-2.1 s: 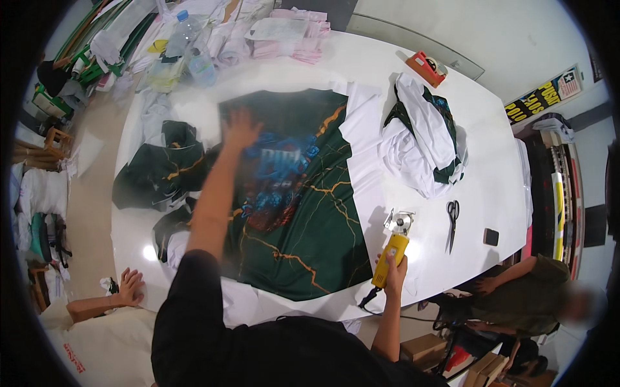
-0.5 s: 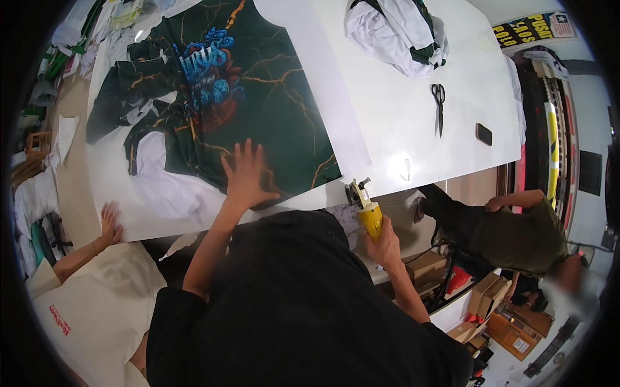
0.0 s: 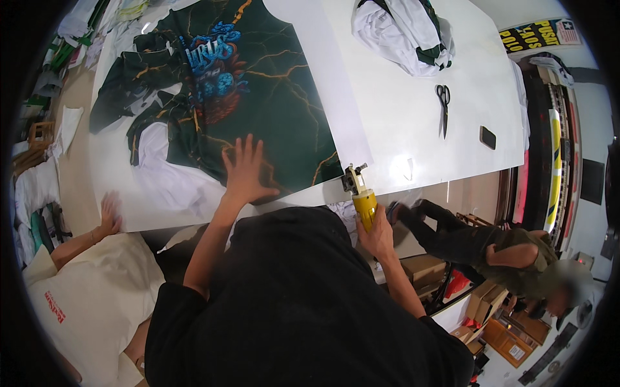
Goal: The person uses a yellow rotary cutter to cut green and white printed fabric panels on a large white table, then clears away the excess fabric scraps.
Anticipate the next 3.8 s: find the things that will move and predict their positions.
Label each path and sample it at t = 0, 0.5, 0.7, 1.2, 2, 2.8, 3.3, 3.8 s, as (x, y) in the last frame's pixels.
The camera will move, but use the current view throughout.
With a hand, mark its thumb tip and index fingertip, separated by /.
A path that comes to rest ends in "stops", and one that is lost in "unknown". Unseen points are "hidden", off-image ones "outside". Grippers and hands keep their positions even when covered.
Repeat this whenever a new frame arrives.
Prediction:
yellow rotary cutter: (363, 201) (363, 193) (362, 187) (357, 163) (343, 118) (324, 62) (314, 37) (312, 24)
green shirt panel with blue graphic: (247, 97) (246, 98) (246, 96) (238, 91) hidden (241, 89) (239, 86) (238, 83)
right hand: (359, 221)/(375, 207) (358, 213)/(374, 200) (357, 206)/(372, 192) (353, 182)/(369, 172) (340, 136)/(356, 128) (321, 77)/(337, 69) (310, 49)/(327, 41) (310, 34)/(326, 24)

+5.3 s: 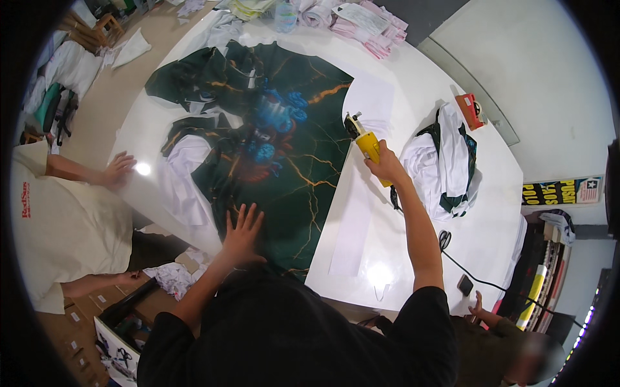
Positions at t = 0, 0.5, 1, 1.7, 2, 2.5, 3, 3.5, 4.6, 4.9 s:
yellow rotary cutter: (367, 145) (363, 137) (360, 122) (365, 100) (368, 91) (384, 98) (391, 172) (343, 250) (325, 247) (328, 237)
green shirt panel with blue graphic: (281, 157) (279, 157) (282, 157) (288, 158) (281, 157) (269, 155) (268, 148) (263, 156) hidden hidden
right hand: (367, 161)/(380, 149) (358, 151)/(375, 142) (352, 133)/(371, 129) (354, 107)/(376, 108) (357, 96)/(379, 99) (373, 103)/(391, 107) (380, 181)/(397, 181) (334, 266)/(352, 261) (314, 261)/(332, 260) (316, 249)/(335, 248)

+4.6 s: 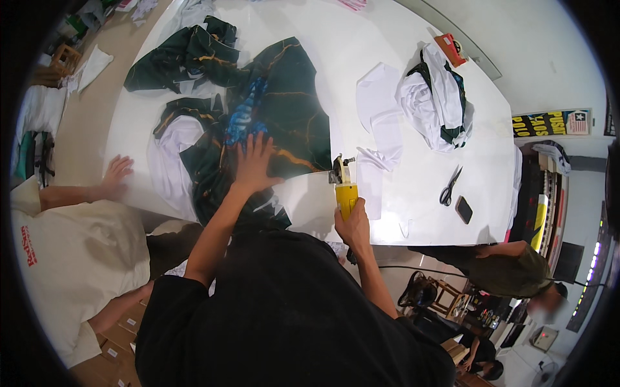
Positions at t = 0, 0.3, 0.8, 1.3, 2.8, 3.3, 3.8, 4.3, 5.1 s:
yellow rotary cutter: (346, 193) (346, 182) (345, 156) (346, 126) (348, 129) (342, 118) (338, 107) (337, 97) (345, 110)
right hand: (338, 210)/(355, 205) (338, 197)/(355, 193) (338, 171)/(354, 166) (338, 140)/(355, 135) (349, 146)/(361, 134) (340, 133)/(354, 123) (333, 119)/(349, 112) (329, 108)/(349, 104) (337, 122)/(356, 116)

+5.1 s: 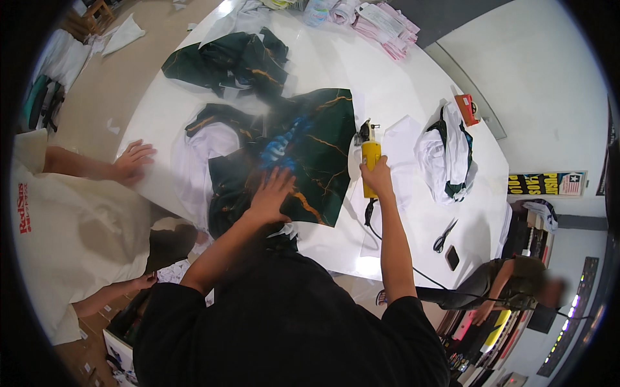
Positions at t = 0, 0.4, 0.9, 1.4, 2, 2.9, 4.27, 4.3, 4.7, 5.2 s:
yellow rotary cutter: (371, 154) (371, 161) (371, 147) (369, 128) (368, 113) (395, 196) (390, 241) (391, 241) (395, 243) (389, 242)
green shirt panel with blue graphic: (293, 157) (291, 158) (289, 161) (288, 160) (289, 159) (286, 174) (233, 59) stops
green sleeve panel with gold veins: (209, 134) (209, 134) (209, 134) (209, 134) (209, 134) (209, 134) (306, 198) (309, 210) (328, 239) (324, 197)
left hand: (288, 222)/(294, 178) (280, 224)/(290, 178) (279, 224)/(290, 179) (278, 225)/(289, 180) (279, 227)/(289, 180) (289, 210)/(290, 184) (304, 220)/(309, 194) (309, 222)/(313, 199) (338, 178)/(339, 150) (323, 137)/(315, 110)
right hand: (362, 164)/(379, 161) (364, 172)/(379, 167) (364, 158)/(379, 154) (364, 139)/(378, 134) (363, 123)/(378, 119) (391, 199)/(397, 199) (387, 241)/(389, 242) (389, 241)/(390, 243) (392, 244)/(393, 245) (384, 244)/(386, 246)

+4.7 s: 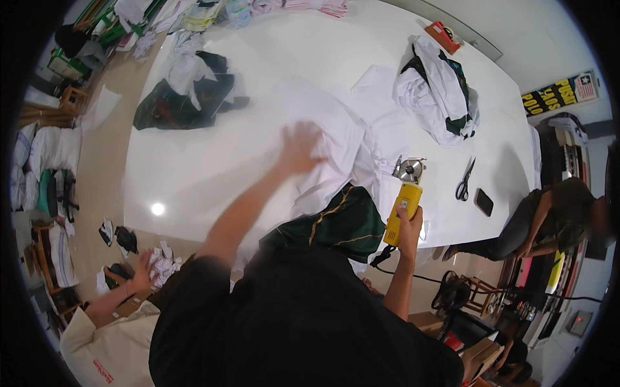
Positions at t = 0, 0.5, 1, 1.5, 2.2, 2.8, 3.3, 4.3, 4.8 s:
yellow rotary cutter: (404, 203) (399, 204) (389, 209) (371, 241) (367, 231) (361, 224) (362, 209) (366, 183) (353, 204)
green sleeve panel with gold veins: (329, 221) (315, 179) (292, 166) (278, 175) (281, 172) hidden hidden (252, 185) (245, 187)
left hand: (323, 156)/(315, 128) (294, 122)/(278, 100) (267, 205)/(255, 158) (262, 218)/(259, 167) (265, 216)/(263, 165) unknown
right hand: (399, 206)/(404, 207) (393, 208)/(397, 209) (382, 216)/(392, 212) (370, 257)/(384, 243) (363, 248)/(377, 238) (357, 240)/(372, 230) (356, 223)/(371, 217) (362, 198)/(377, 189) (358, 221)/(367, 207)

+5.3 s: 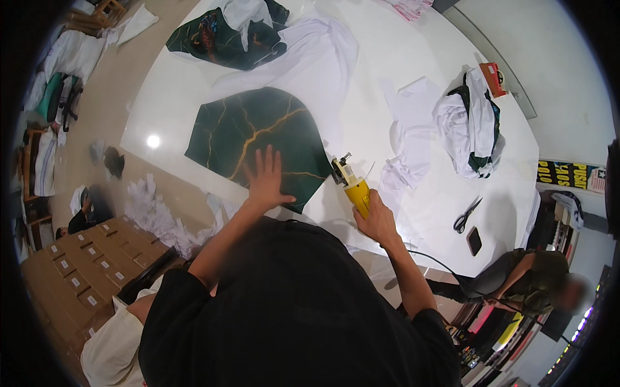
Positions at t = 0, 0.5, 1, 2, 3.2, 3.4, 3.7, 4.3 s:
yellow rotary cutter: (357, 193) (352, 184) (345, 165) (337, 130) (319, 96) (317, 94) (322, 97) (326, 100)
right hand: (356, 210)/(369, 196) (351, 202)/(364, 188) (344, 183)/(358, 172) (338, 147)/(352, 134) (327, 112)/(335, 96) (324, 108)/(332, 92) (331, 113)/(339, 97) (334, 115)/(342, 99)

